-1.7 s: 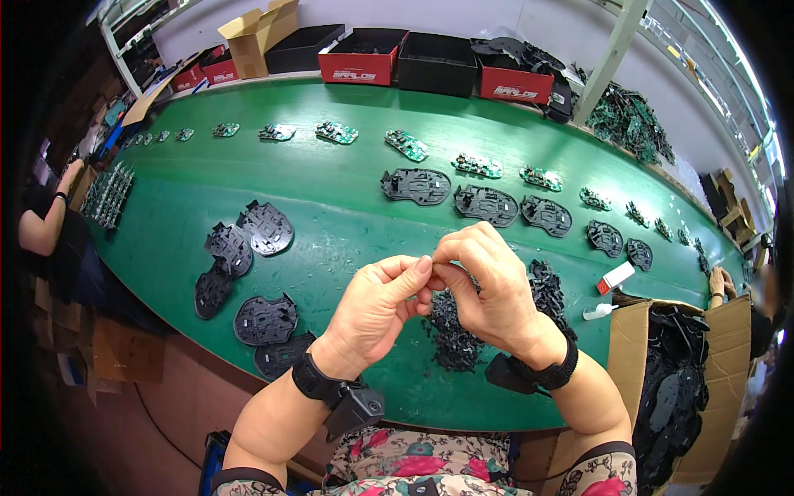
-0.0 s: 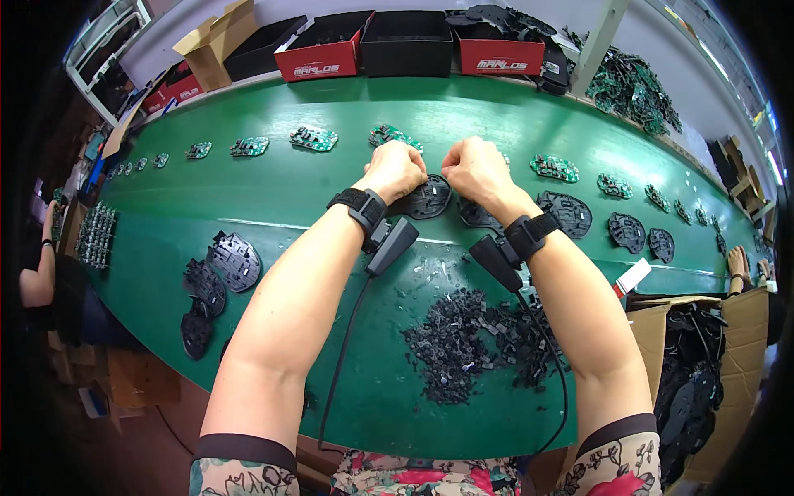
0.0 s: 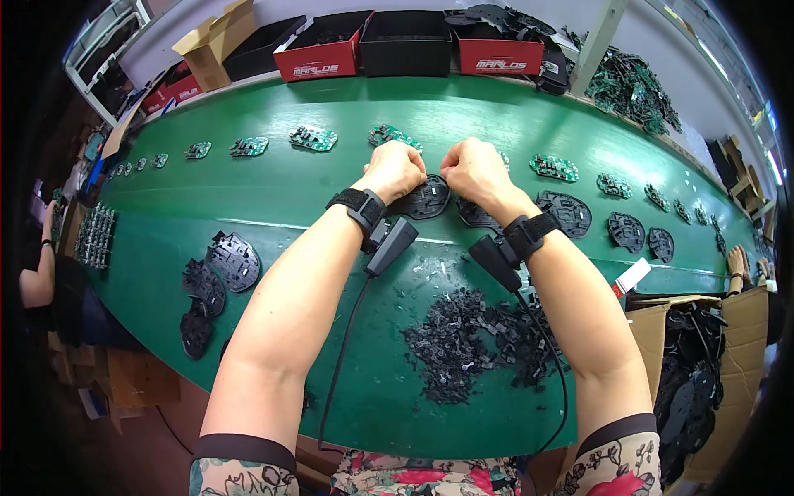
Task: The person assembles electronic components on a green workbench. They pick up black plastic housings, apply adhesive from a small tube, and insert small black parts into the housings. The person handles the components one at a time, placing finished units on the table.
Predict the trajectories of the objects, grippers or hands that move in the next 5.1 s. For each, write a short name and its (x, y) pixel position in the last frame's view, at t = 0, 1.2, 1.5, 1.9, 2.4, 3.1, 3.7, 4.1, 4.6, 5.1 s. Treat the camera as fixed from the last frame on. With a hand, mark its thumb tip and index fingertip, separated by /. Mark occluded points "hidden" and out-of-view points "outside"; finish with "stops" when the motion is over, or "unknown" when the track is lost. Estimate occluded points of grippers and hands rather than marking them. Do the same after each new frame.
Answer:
black plastic mouse housing: (243, 365) (243, 365) (243, 365) (243, 365) (243, 365) (292, 303) (297, 303) (266, 275) (382, 198) (408, 208)
left hand: (420, 180)/(419, 177) (432, 178)/(425, 171) (435, 160)/(426, 161) (272, 388)/(264, 379) (304, 414)/(282, 384) (333, 330)/(324, 298) (318, 296)/(317, 272) (258, 249)/(247, 221) (367, 180)/(349, 171) (344, 201)/(332, 179)
right hand: (451, 172)/(449, 170) (456, 174)/(458, 168) (466, 171)/(467, 165) (527, 269)/(526, 260) (530, 293)/(535, 289) (474, 183)/(473, 179) (474, 188)/(479, 181) (476, 189)/(483, 177) (490, 181)/(486, 181) (465, 291)/(464, 285)

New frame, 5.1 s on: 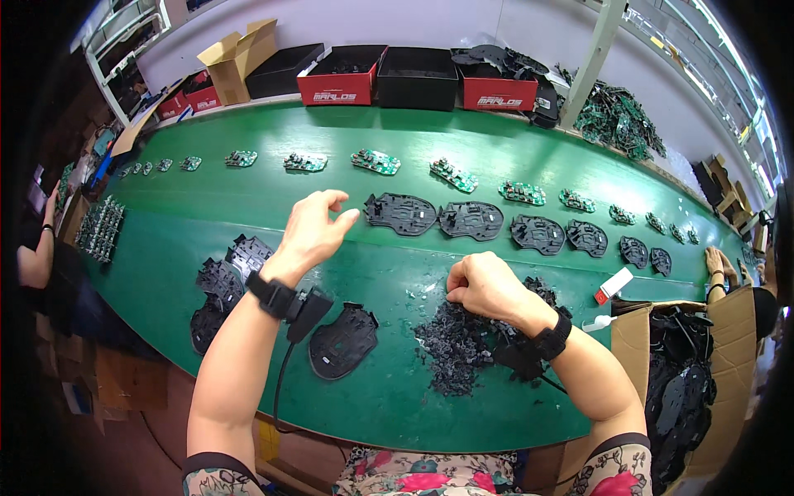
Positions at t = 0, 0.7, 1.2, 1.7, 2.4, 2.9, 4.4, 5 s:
left hand: (352, 214)/(342, 195) (403, 311)/(406, 296) (414, 304)/(413, 309) (419, 225)/(418, 223) (434, 211)/(435, 206) (435, 214)/(436, 210) (360, 296)/(359, 280) (347, 324)/(346, 292)
right hand: (454, 296)/(454, 292) (432, 304)/(432, 292) (425, 320)/(424, 307) (447, 222)/(456, 202) (449, 211)/(454, 204) (460, 216)/(458, 211) (520, 224)/(523, 222) (522, 289)/(523, 275)

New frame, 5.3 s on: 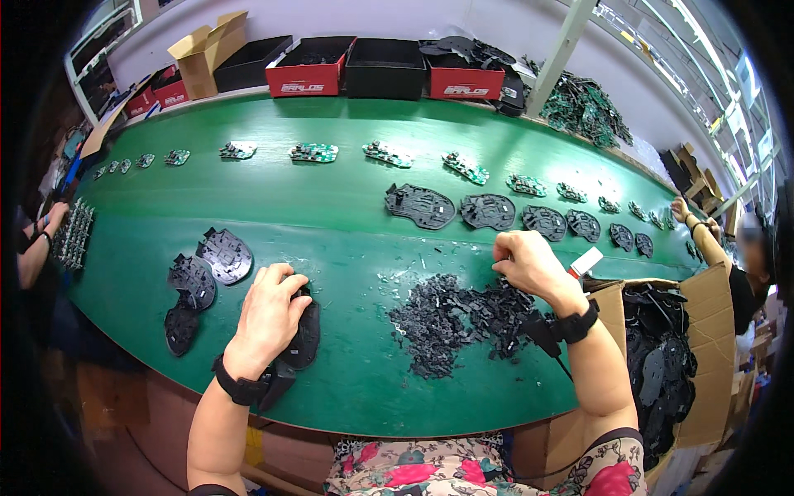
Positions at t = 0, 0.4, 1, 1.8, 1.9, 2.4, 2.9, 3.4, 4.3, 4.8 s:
black plastic mouse housing: (299, 331) (317, 270) (357, 195) (411, 204) stops
left hand: (306, 302)/(301, 281) (298, 251)/(280, 244) (342, 184)/(318, 183) (415, 277)/(414, 268) (422, 280)/(422, 272) (430, 279)/(427, 273) (425, 248)/(422, 249) (399, 252)/(397, 251) (395, 199)/(392, 197) (397, 198)/(396, 198)
right hand: (497, 265)/(497, 256) (457, 208)/(451, 208) (447, 196)/(453, 191) (460, 201)/(465, 199) (465, 213)/(470, 211) (476, 238)/(479, 236) (436, 264)/(438, 261) (409, 259)/(409, 258) (432, 205)/(433, 206) (443, 210)/(444, 211)

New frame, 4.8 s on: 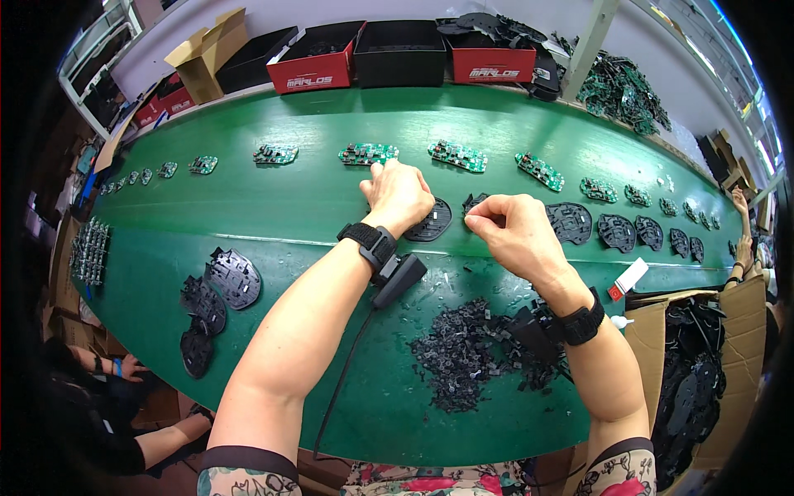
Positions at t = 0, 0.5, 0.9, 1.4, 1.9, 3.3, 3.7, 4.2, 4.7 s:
black plastic mouse housing: (233, 278) (233, 278) (233, 278) (233, 278) (246, 275) (352, 216) stops
left hand: (421, 200)/(420, 200) (423, 197)/(419, 189) (429, 187)/(416, 186) (332, 345)/(325, 338) (231, 262)/(226, 241) (404, 331)/(403, 322) (416, 340)/(417, 334) (404, 336)/(408, 328) (420, 329)/(418, 324)
right hand: (473, 221)/(475, 220) (516, 227)/(515, 226) (538, 274)/(547, 271) (537, 277)/(538, 275) (470, 193)/(469, 194) (470, 206)/(475, 202) (485, 272)/(493, 268) (496, 283)/(505, 279) (482, 289)/(492, 287)

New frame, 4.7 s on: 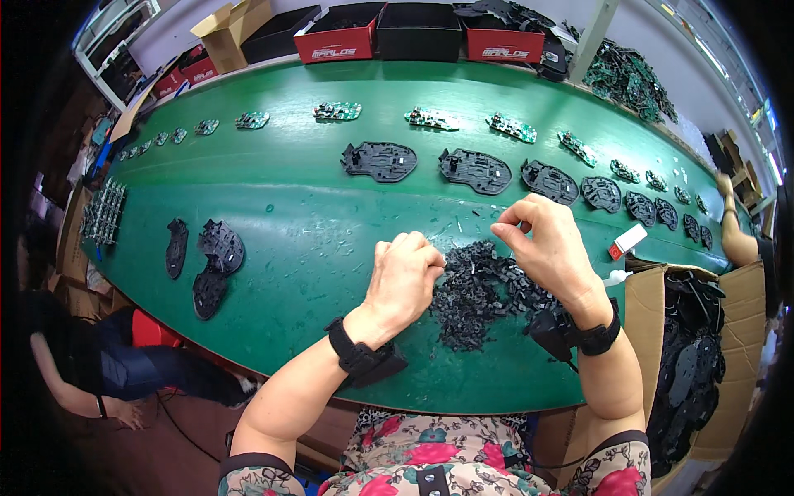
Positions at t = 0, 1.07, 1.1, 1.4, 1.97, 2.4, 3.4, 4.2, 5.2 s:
black plastic mouse housing: (208, 291) (208, 291) (208, 291) (208, 291) (208, 291) (208, 291) (208, 291) (218, 272) (256, 279)
left hand: (438, 270)/(437, 264) (393, 158)/(388, 155) (392, 152)/(387, 150) (396, 154)/(393, 152) (398, 157)/(397, 153) (396, 157)/(392, 150) (220, 282)/(219, 286) (232, 279)/(218, 253) (236, 251)/(229, 258)
right hand: (498, 228)/(506, 228) (436, 178)/(441, 181) (437, 173)/(442, 176) (435, 160)/(440, 165) (443, 170)/(446, 172) (467, 179)/(471, 179) (535, 222)/(535, 222) (505, 191)/(495, 190) (452, 157)/(452, 155)

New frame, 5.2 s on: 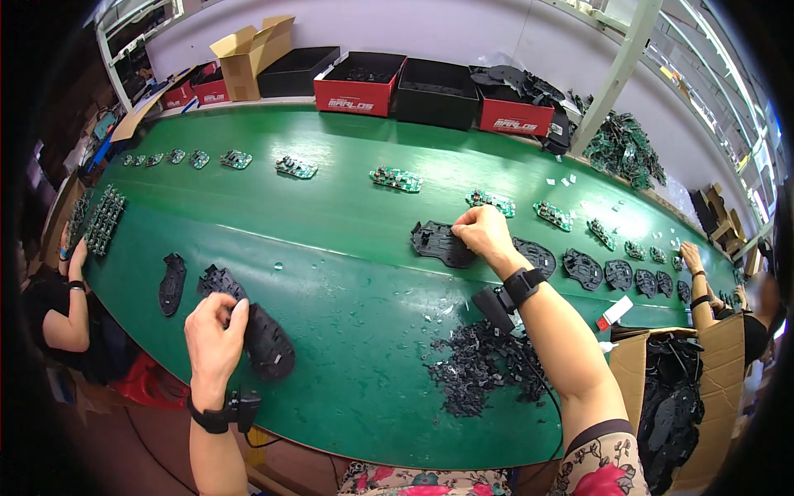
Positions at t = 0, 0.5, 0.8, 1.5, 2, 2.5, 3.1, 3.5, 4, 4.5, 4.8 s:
black plastic mouse housing: (262, 339) (364, 227) (379, 232) (395, 229) (421, 239) stops
left hand: (240, 305)/(231, 311) (345, 206)/(319, 219) (366, 211)/(338, 213) (377, 208)/(346, 210) (425, 341)/(423, 333) (435, 339)/(433, 332) (441, 338)/(440, 331) (441, 312)/(436, 308) (442, 288)/(437, 283) (428, 226)/(425, 224) (427, 226)/(424, 222)
right hand: (457, 231)/(456, 229) (460, 234)/(466, 231) (463, 236)/(467, 234) (468, 236)/(478, 227) (514, 289)/(516, 283) (507, 323)/(510, 316) (500, 324)/(503, 319) (470, 318)/(471, 312) (459, 294)/(457, 292) (492, 289)/(493, 287) (502, 293)/(502, 291)

